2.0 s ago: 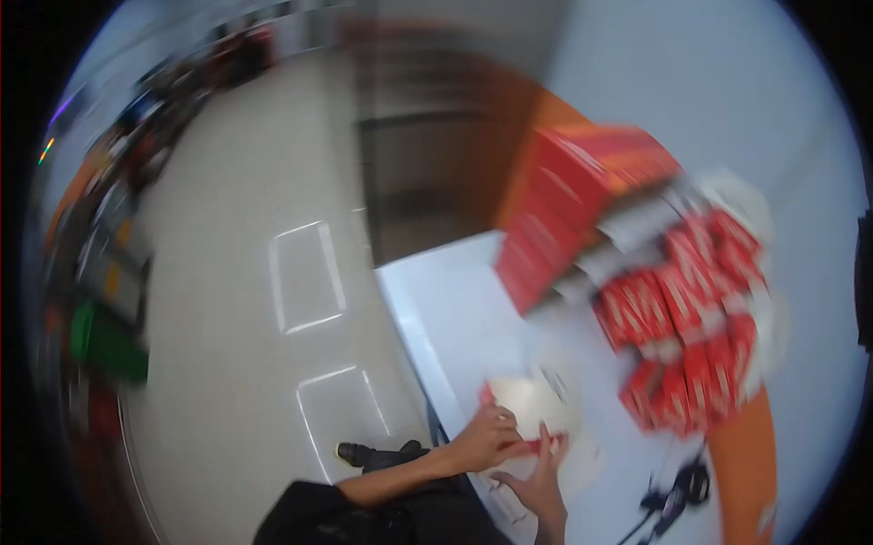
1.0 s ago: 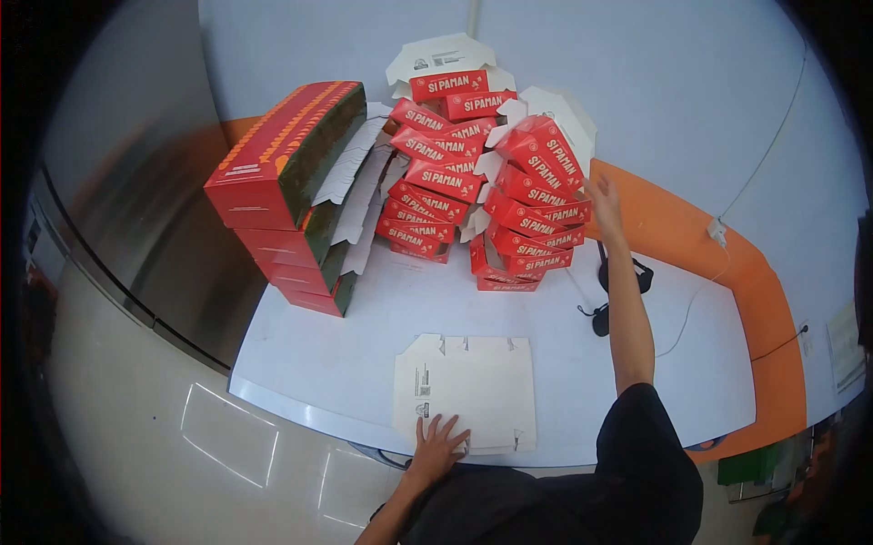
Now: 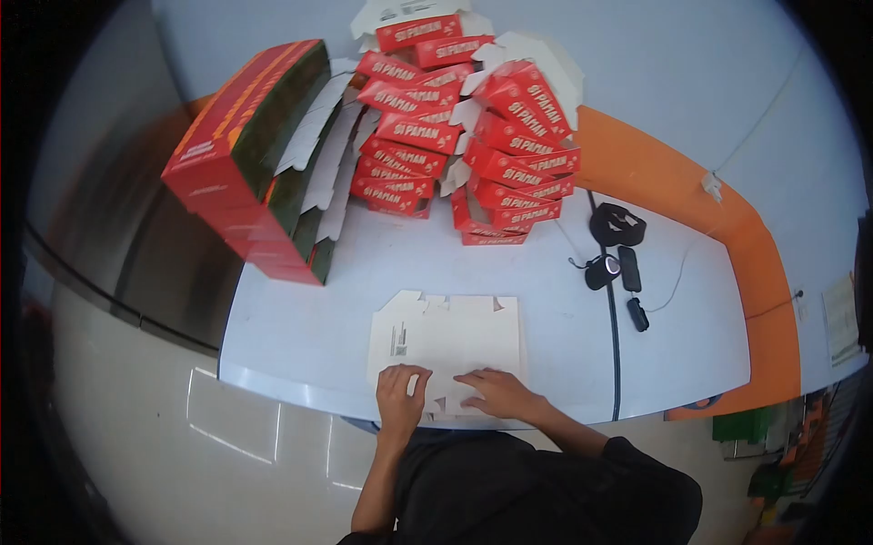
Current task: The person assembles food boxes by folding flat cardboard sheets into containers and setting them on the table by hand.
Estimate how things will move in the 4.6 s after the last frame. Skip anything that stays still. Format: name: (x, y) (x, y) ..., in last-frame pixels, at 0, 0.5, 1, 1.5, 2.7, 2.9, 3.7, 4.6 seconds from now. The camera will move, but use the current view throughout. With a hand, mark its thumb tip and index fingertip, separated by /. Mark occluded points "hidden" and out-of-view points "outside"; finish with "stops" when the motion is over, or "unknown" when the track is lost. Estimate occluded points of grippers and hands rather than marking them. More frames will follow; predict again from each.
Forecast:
red and white cardboard food box: (449, 353) (441, 358) (428, 363) (431, 363) (423, 367) (397, 365) (407, 336) (448, 356)
left hand: (427, 372)/(423, 374) (417, 424)/(419, 422) (399, 386)/(394, 364) (404, 363)/(401, 341) (422, 384)/(419, 381) (382, 374)/(386, 375) (417, 387)/(413, 367) (412, 394)/(404, 383)
right hand: (466, 409)/(458, 381) (484, 410)/(478, 397) (463, 393)/(461, 387) (470, 373)/(464, 371) (442, 404)/(440, 375) (460, 413)/(441, 369) (442, 382)/(430, 374) (408, 433)/(392, 397)

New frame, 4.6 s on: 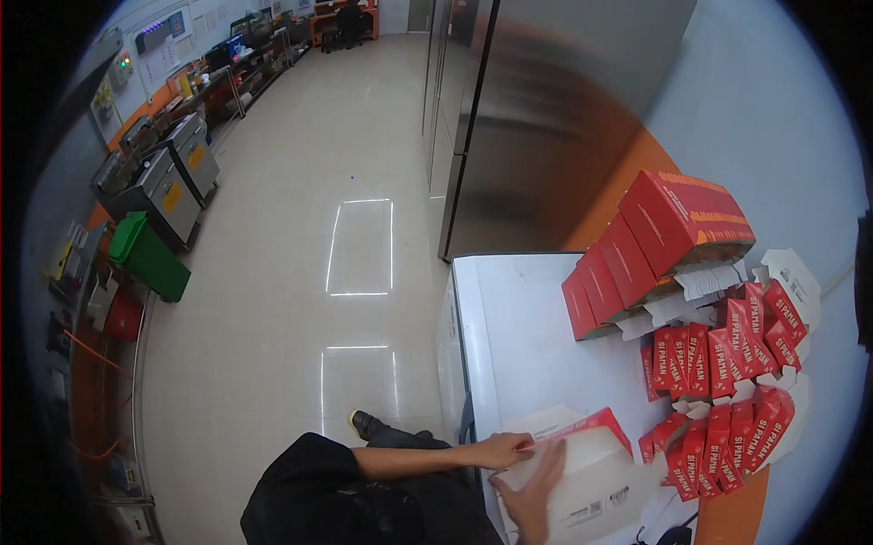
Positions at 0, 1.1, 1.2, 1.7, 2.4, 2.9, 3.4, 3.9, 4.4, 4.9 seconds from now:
red and white cardboard food box: (587, 477) (572, 464) (573, 463) (566, 439) (560, 452) (642, 435) (650, 389) stops
red and white cardboard food box: (531, 501) (531, 501) (531, 501) (531, 501) (531, 501) (531, 501) (531, 501) (647, 467) (739, 457) (654, 449)
left hand: (531, 458)/(532, 446) (545, 465)/(554, 462) (543, 476)/(551, 474) (550, 446)/(547, 444) (546, 475)/(539, 470) (530, 505)/(571, 481) (496, 499)/(519, 496) (527, 492)/(532, 492) (534, 495)/(542, 491) (546, 446)/(559, 439)
right hand: (511, 471)/(542, 448) (550, 479)/(548, 474) (550, 479)/(550, 473) (601, 496)/(621, 487) (545, 476)/(562, 460) (594, 468)/(641, 462) (598, 452)/(619, 454) (561, 497)/(582, 474) (593, 505)/(589, 503) (536, 483)/(530, 482)

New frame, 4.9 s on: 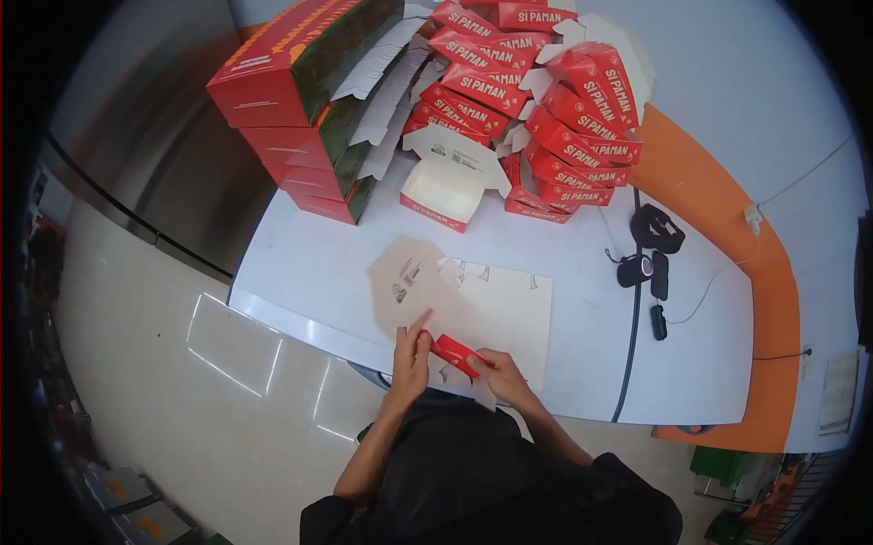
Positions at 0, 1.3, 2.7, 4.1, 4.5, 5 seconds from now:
red and white cardboard food box: (432, 313) (434, 323) (502, 341) (473, 310) (470, 312) (435, 326)
left hand: (427, 335)/(431, 315) (422, 343)/(422, 342) (487, 381)/(480, 350) (443, 352)/(439, 345) (449, 358)/(450, 345) (415, 351)/(411, 350)
right hand: (468, 358)/(465, 360) (461, 345)/(461, 333) (494, 339)/(482, 328) (468, 348)/(461, 341) (464, 355)/(452, 328) (457, 351)/(452, 337)

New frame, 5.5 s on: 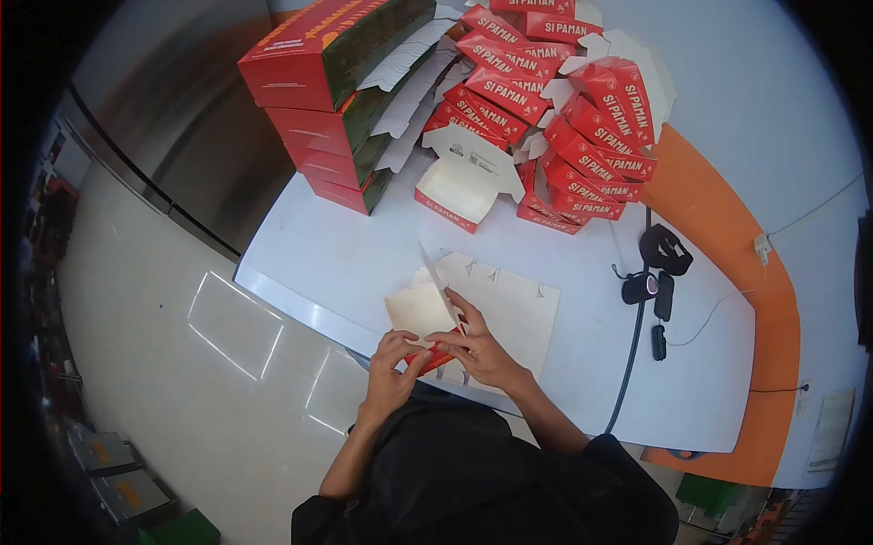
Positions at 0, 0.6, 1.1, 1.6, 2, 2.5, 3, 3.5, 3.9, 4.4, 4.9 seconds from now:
red and white cardboard food box: (427, 316) (481, 201) (468, 179) stops
red and white cardboard food box: (505, 316) (505, 316) (505, 316) (505, 316) (472, 318) (442, 316) (460, 312) (490, 312) (450, 315) (464, 321) (426, 302)
left hand: (428, 355)/(426, 351) (450, 372)/(435, 328) (468, 395)/(481, 369) (481, 376)/(482, 372) (466, 369)/(470, 363) (427, 351)/(428, 331) (446, 333)/(452, 318) (468, 341)/(476, 330) (448, 339)/(440, 328) (457, 350)/(456, 338) (414, 330)/(413, 332)
right hand: (438, 358)/(429, 333) (474, 275)/(516, 225) (487, 318)/(501, 279) (486, 381)/(483, 361) (495, 371)/(490, 363) (499, 338)/(495, 335) (482, 351)/(470, 350) (482, 349)/(478, 347) (464, 359)/(463, 355) (469, 367)/(466, 354) (461, 343)/(460, 326)

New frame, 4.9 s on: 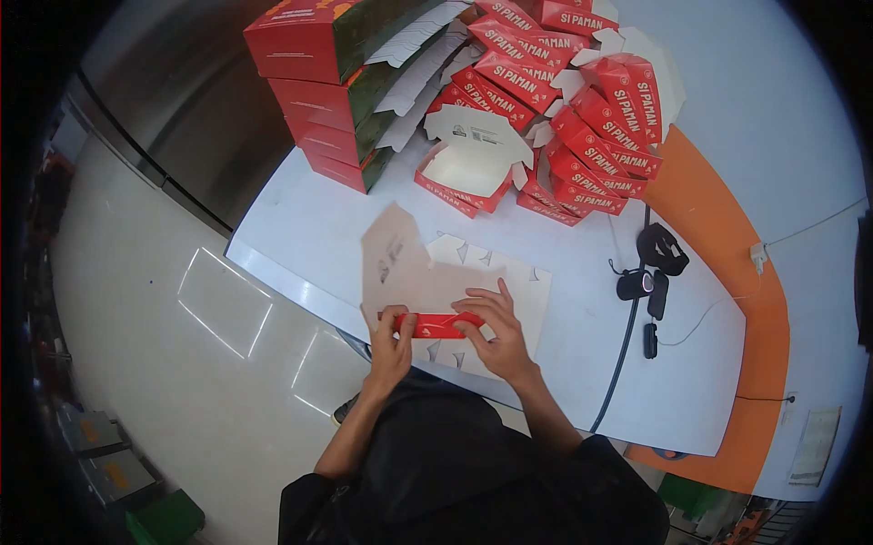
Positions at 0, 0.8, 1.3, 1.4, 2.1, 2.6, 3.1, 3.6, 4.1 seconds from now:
red and white cardboard food box: (426, 283) (436, 287) (457, 269) (485, 292) (466, 293) (467, 289) (460, 290) (425, 302) (422, 309)
left hand: (408, 313)/(407, 315) (424, 321)/(421, 319) (436, 343)/(443, 324) (451, 359)/(460, 339) (402, 335)/(401, 318) (434, 351)/(443, 328) (441, 339)/(440, 326) (400, 332)/(399, 332) (417, 347)/(414, 343)
right hand: (456, 329)/(457, 310) (455, 311)/(449, 300) (445, 347)/(434, 323) (444, 345)/(439, 322) (422, 357)/(409, 324) (456, 332)/(449, 330) (454, 336)/(448, 328) (458, 324)/(454, 309) (427, 342)/(420, 329)

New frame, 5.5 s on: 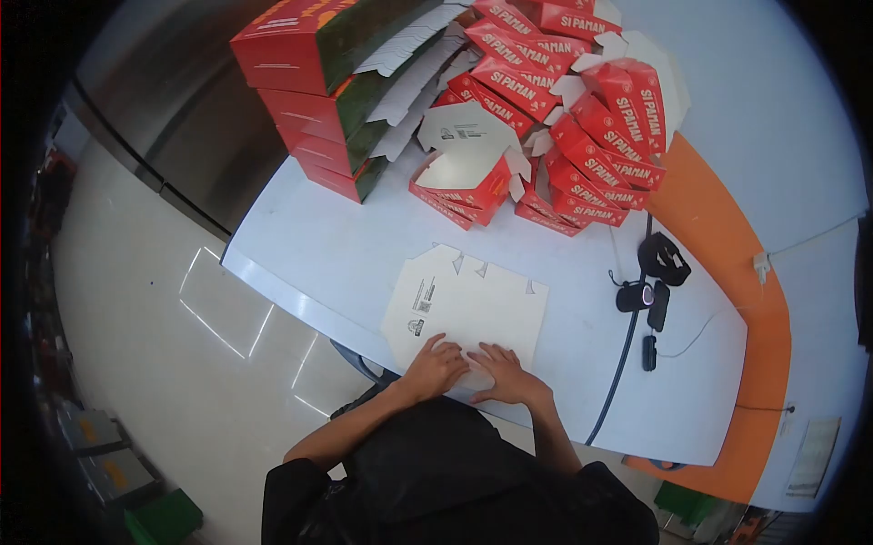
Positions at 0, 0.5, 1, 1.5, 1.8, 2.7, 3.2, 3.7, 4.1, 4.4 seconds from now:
red and white cardboard food box: (465, 313) (462, 312) (461, 313) (462, 315) (457, 314) (424, 311) (426, 305) (445, 303) (440, 304) (413, 300)
left hand: (464, 373)/(465, 366) (455, 368)/(457, 362) (455, 380)/(461, 366) (454, 371)/(457, 361) (451, 348)/(452, 342) (377, 325)/(377, 301) (402, 331)/(405, 319) (422, 350)/(429, 336) (414, 343)/(415, 330) (385, 327)/(385, 324)
right hand: (474, 390)/(472, 355) (474, 368)/(478, 364) (473, 390)/(478, 375) (481, 366)/(483, 364) (485, 359)/(485, 352) (447, 349)/(441, 346) (438, 346)/(437, 343) (445, 348)/(442, 338) (429, 362)/(425, 338) (451, 378)/(449, 340)

